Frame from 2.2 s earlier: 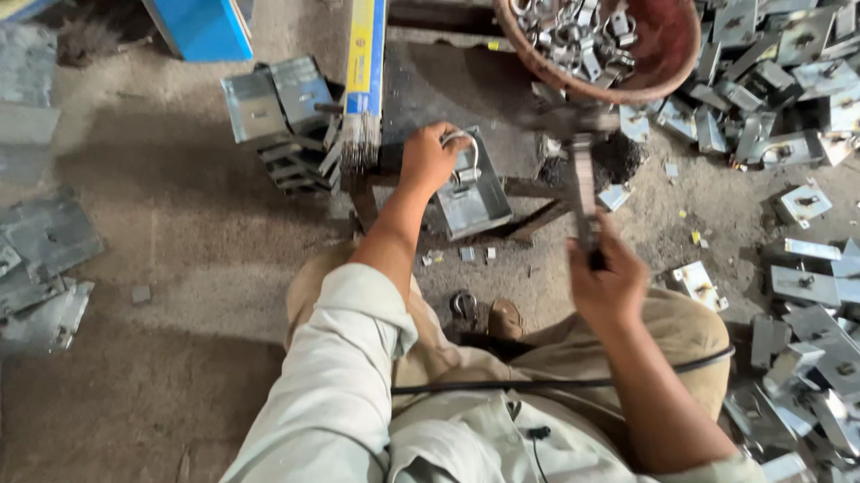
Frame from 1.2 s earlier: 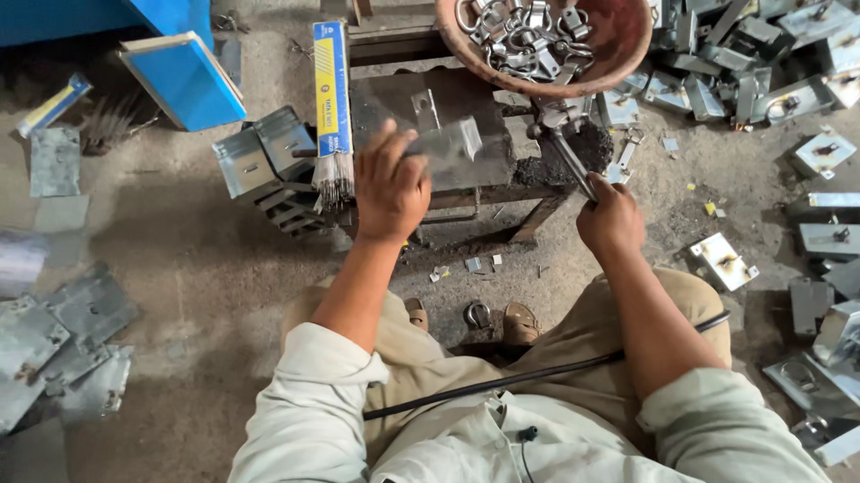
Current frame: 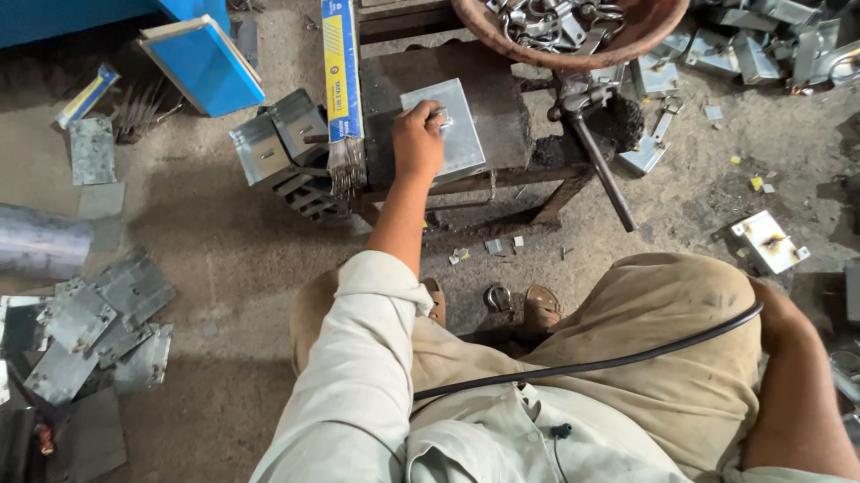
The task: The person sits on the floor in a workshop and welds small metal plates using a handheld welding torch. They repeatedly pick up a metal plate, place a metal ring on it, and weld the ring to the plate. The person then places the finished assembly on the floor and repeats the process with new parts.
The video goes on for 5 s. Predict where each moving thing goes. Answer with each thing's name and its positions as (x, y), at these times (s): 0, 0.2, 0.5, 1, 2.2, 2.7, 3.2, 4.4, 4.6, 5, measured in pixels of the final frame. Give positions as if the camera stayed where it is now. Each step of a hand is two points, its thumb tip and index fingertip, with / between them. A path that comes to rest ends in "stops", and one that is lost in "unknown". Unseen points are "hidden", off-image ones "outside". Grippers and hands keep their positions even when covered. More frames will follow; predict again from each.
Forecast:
black welding electrode holder: hidden (753, 268) (684, 235) (532, 165) (483, 165) (482, 168) (482, 166) (595, 228) (615, 198) (616, 189)
left hand: (438, 117)/(438, 108) (437, 117)/(427, 104) (432, 120)/(430, 113) (432, 124)/(429, 119) (430, 120)/(427, 117) (429, 122)/(427, 117) (423, 125)/(424, 117) (323, 169)/(315, 176) (341, 171)/(332, 176) (358, 171)/(350, 176)
right hand: (738, 273)/(716, 287) (754, 255)/(743, 266) (815, 143)/(787, 144) (528, 177)/(543, 151) (476, 187)/(498, 164) (475, 187)/(493, 164) (472, 187)/(490, 161) (593, 236)/(607, 204) (604, 212)/(628, 183) (599, 210)/(626, 175)

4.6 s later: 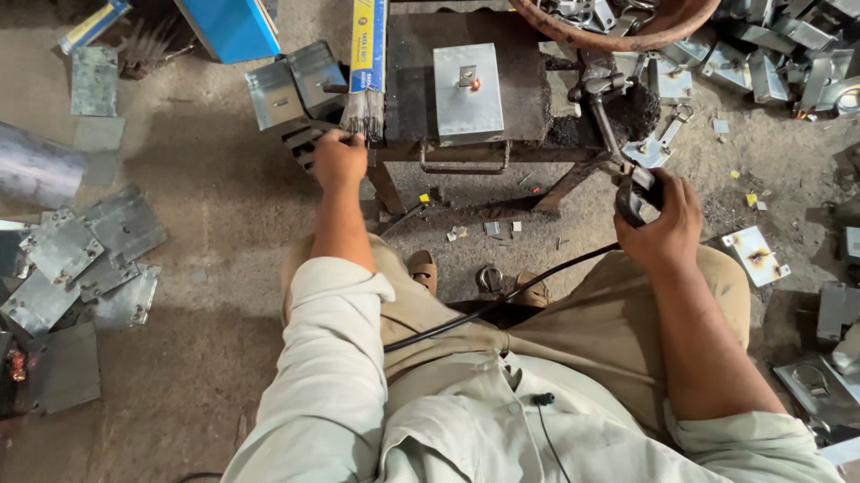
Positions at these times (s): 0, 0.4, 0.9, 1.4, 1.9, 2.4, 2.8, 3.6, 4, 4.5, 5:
black welding electrode holder: (636, 192) (636, 185) (628, 190) (636, 192) (625, 211) (618, 215) (613, 216) (612, 222) (623, 223) (672, 215) (678, 211)
welding rod: hidden (369, 129) (370, 137) (344, 212) (503, 221) (568, 222) (558, 218) (537, 168) (578, 139) (686, 115) (682, 107)
left hand: (361, 135)/(350, 140) (377, 138)/(368, 142) (370, 153)/(366, 154) (307, 264)/(300, 269) (490, 229)/(488, 218) (541, 243)/(545, 230) (540, 241)/(549, 228) (454, 174)/(453, 167) (480, 134)/(472, 106) (516, 137)/(452, 104) (438, 138)/(513, 141)
right hand: (623, 205)/(651, 177) (617, 203)/(648, 172) (610, 209)/(640, 177) (609, 206)/(642, 182) (605, 226)/(631, 198) (598, 238)/(614, 214) (597, 239)/(612, 211) (612, 233)/(599, 206) (634, 219)/(620, 204) (704, 196)/(678, 199) (705, 195)/(681, 200)

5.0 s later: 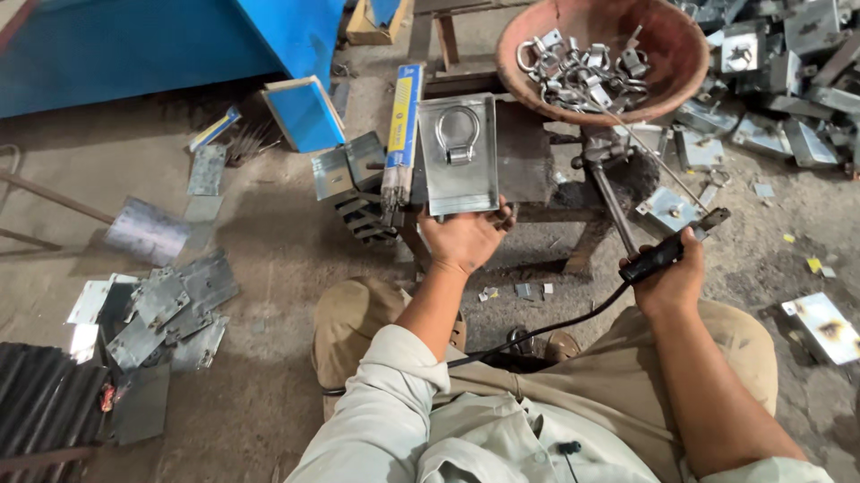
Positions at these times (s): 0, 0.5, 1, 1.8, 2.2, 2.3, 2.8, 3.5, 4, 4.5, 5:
metal tray plate with ring attached: (458, 154) (457, 163) (487, 184) (482, 187) (480, 186) stops
black welding electrode holder: (668, 250) (676, 258) (672, 251) (641, 251) (645, 249) (641, 251) (645, 246) (653, 242) (638, 243) stops
welding rod: (650, 157) (654, 162) (614, 155) (575, 189) (597, 193) (572, 188) (588, 190) (605, 187) (578, 190) stops
left hand: (427, 197)/(489, 194) (427, 203)/(490, 197) (458, 217)/(443, 158) (442, 220)/(438, 167) (441, 219)/(436, 166) (442, 219)/(435, 166) (440, 219)/(434, 167) (438, 222)/(435, 169) (436, 218)/(434, 165) stops
right hand: (689, 233)/(670, 240) (699, 237)/(680, 243) (675, 239)/(673, 239) (615, 262)/(642, 243) (620, 261)/(645, 246) (619, 262)/(644, 245) (622, 259)/(645, 246) (630, 249)/(649, 238) (610, 261)/(635, 240) (620, 254)/(639, 239) (628, 255)/(639, 232)

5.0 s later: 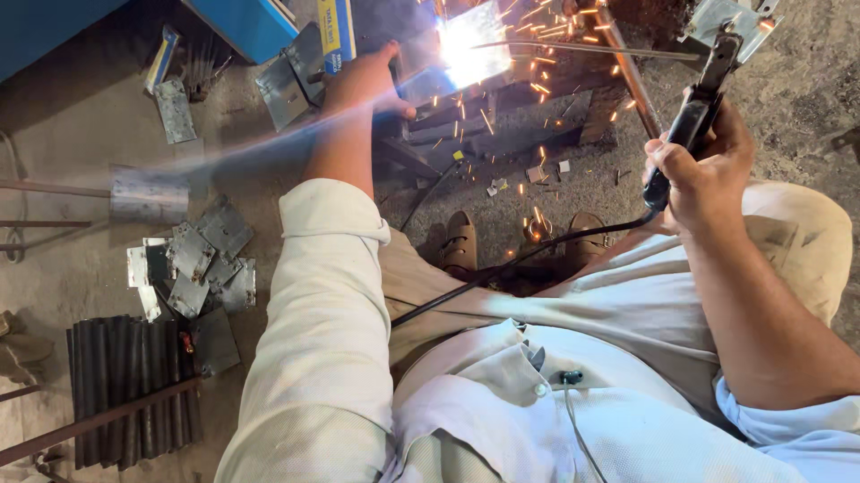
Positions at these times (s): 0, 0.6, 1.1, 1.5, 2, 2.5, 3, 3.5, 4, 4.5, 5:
metal tray plate with ring attached: (453, 55) (453, 50) (430, 47) stops
black welding electrode holder: (691, 123) (688, 119) (630, 180) (370, 311) (357, 289) (343, 286) (360, 279) (365, 279) stops
welding rod: (591, 48) (600, 41) (598, 7) (431, 153) (418, 152) (403, 144) (415, 140) (414, 137) (421, 141) stops
left hand: (408, 120)/(390, 40) (407, 117)/(388, 37) (454, 118)/(431, 86) (541, 218)/(556, 192) (530, 207)/(532, 172) (531, 202)/(530, 167) (535, 203)/(534, 163) (535, 203)/(531, 169) (533, 204)/(534, 169) (534, 202)/(535, 162) (528, 205)/(530, 168)
right hand: (663, 146)/(685, 104) (663, 137)/(691, 98) (647, 204)/(697, 147) (469, 296)/(462, 246) (459, 269)/(445, 223) (450, 271)/(436, 230) (454, 265)/(453, 213) (463, 260)/(454, 213) stops

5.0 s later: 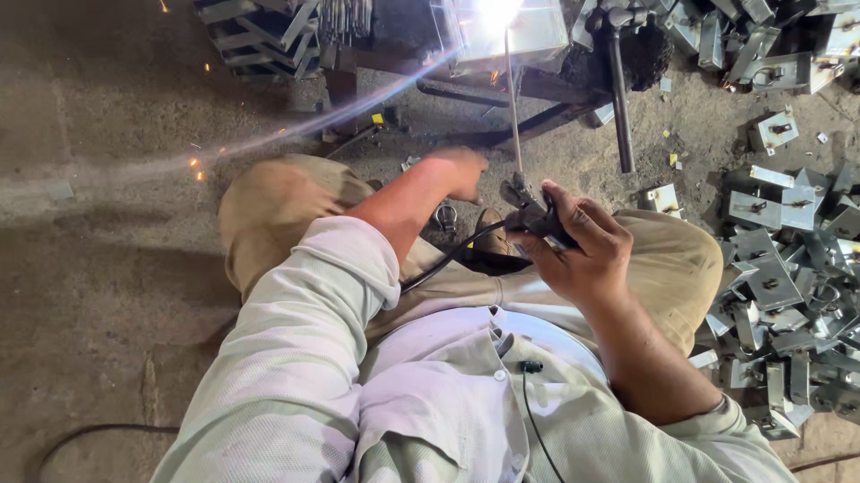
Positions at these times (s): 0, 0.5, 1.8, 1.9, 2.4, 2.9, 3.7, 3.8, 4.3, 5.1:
metal tray plate with ring attached: (508, 28) (508, 28) (519, 35) (514, 34) outside hidden hidden hidden hidden hidden
black welding electrode holder: (540, 217) (551, 212) (648, 293) (654, 302) (655, 296) (655, 296) hidden hidden hidden hidden
welding rod: (513, 102) (521, 95) hidden hidden hidden (578, 213) stops
slotted metal tray plate: outside outside outside outside outside outside outside outside outside (481, 64)
left hand: (476, 207)/(479, 175) (477, 205)/(475, 178) (462, 82)/outside (464, 97)/(504, 17) outside (549, 123)/(537, 87) (235, 86)/(213, 70) (245, 76)/(220, 52) (198, 31)/(174, 9) (462, 20)/outside
right hand: (513, 235)/(550, 185) (522, 228)/(559, 177) (637, 289)/(606, 290) (634, 295)/(607, 300) (621, 296)/(609, 318) (715, 289)/(694, 299) (551, 126)/(547, 139) (555, 123)/(550, 134) (549, 130)/(545, 140) (517, 119)/(522, 105)

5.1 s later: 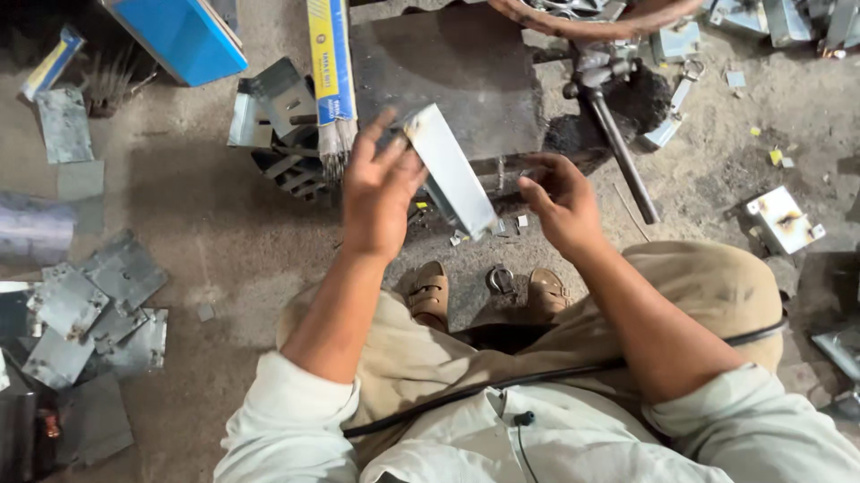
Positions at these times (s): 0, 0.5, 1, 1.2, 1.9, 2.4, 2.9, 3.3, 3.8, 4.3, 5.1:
ball-peen hammer: (611, 137) (611, 137) (611, 137) (611, 137) (611, 137) (611, 137) (603, 116) (607, 129) (843, 233) (589, 167) (615, 131)
slotted metal tray plate: (449, 172) (482, 171) (525, 187) (542, 193) (526, 195) (490, 186) (464, 169) (473, 169) (473, 162) (469, 156) (474, 163)
metal ring with tab: hidden hidden hidden hidden (559, 17) (529, 154) (444, 145) (464, 133) (467, 122) (461, 116) (468, 141)
left hand: (411, 155)/(393, 112) (455, 185)/(457, 132) (590, 28)/(585, 6) (553, 27)/(554, 7) (567, 43)/(545, 29) (517, 137)/(512, 141) (437, 108)/(437, 114) (462, 101)/(453, 103) (458, 93)/(455, 95) (462, 92)/(457, 78) (459, 118)/(448, 106)
right hand: (521, 181)/(526, 163) (514, 207)/(525, 178) (521, 204)/(526, 176) (523, 213)/(523, 192) (527, 208)/(524, 182) (546, 194)/(548, 171) (606, 161)/(633, 123) (614, 188)/(631, 166) (575, 225)/(573, 198) (586, 243)/(598, 219) (644, 182)/(659, 154)

